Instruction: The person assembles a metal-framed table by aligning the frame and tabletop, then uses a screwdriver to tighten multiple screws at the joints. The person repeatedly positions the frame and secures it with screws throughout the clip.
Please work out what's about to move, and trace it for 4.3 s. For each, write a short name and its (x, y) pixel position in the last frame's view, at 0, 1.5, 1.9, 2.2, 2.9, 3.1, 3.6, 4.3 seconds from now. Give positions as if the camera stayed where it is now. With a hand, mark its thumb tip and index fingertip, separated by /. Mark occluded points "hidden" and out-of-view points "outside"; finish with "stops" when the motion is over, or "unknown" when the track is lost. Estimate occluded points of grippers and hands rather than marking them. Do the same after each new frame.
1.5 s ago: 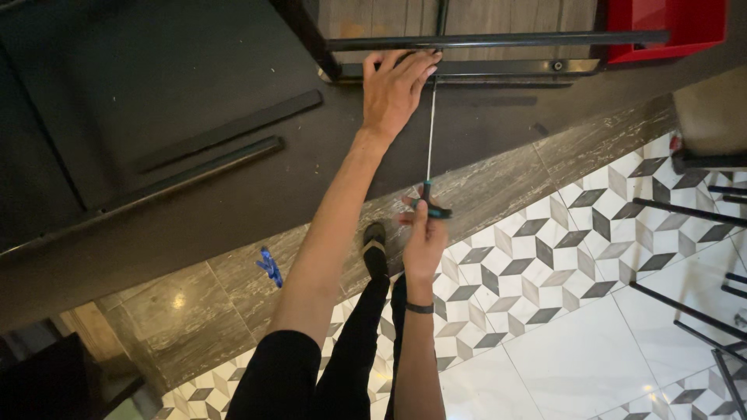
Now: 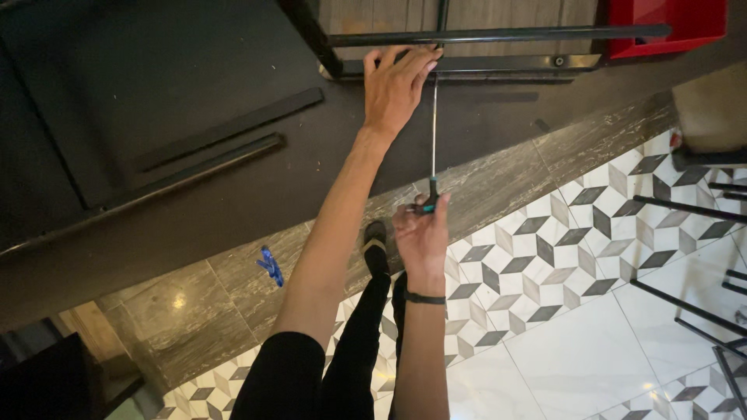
teal and black T-handle hex screwdriver: (433, 184) (421, 176) (423, 171) (425, 173) stops
left hand: (433, 65)/(437, 49) (429, 168)/(437, 158) (425, 168)/(437, 162) (430, 167)/(438, 165) (427, 164)/(434, 162) (427, 166)/(432, 164) (427, 160)/(439, 163) (430, 166)/(440, 166)
right hand: (449, 199)/(427, 204) (442, 202)/(419, 198) (429, 202)/(441, 196) (422, 197)/(419, 193) (443, 202)/(430, 190) (441, 205)/(428, 190) (438, 194)/(413, 194) (438, 193)/(420, 195)

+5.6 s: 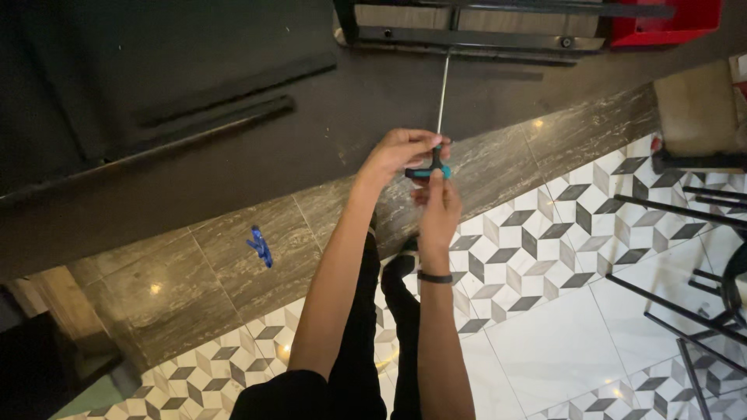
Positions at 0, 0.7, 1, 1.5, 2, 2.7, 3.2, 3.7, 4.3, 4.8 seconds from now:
right hand: (434, 173)/(420, 174) (420, 179)/(422, 175) (443, 175)/(424, 169) (411, 174)/(430, 165) (437, 169)/(421, 162) (442, 177)/(424, 173) (415, 177)/(432, 167) (445, 170)/(431, 162) (457, 177)/(436, 173) (413, 185)/(445, 184)

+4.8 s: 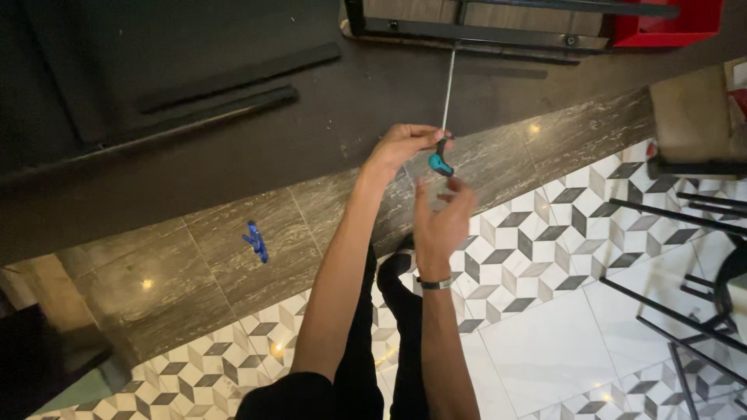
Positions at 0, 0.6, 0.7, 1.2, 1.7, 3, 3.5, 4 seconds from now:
right hand: (418, 181)/(451, 181) (448, 169)/(432, 170) (450, 169)/(434, 168) (443, 167)/(433, 172) (450, 176)/(431, 175) (419, 178)/(443, 161) (451, 170)/(439, 167) (430, 167)/(445, 161)

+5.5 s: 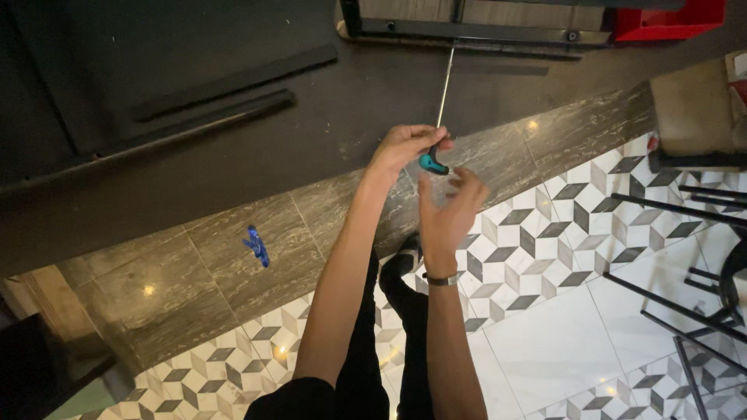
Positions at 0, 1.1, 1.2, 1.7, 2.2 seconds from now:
right hand: (428, 177)/(453, 174) (457, 176)/(445, 170) (466, 173)/(443, 170) (426, 169)/(449, 159) (443, 168)/(437, 164)

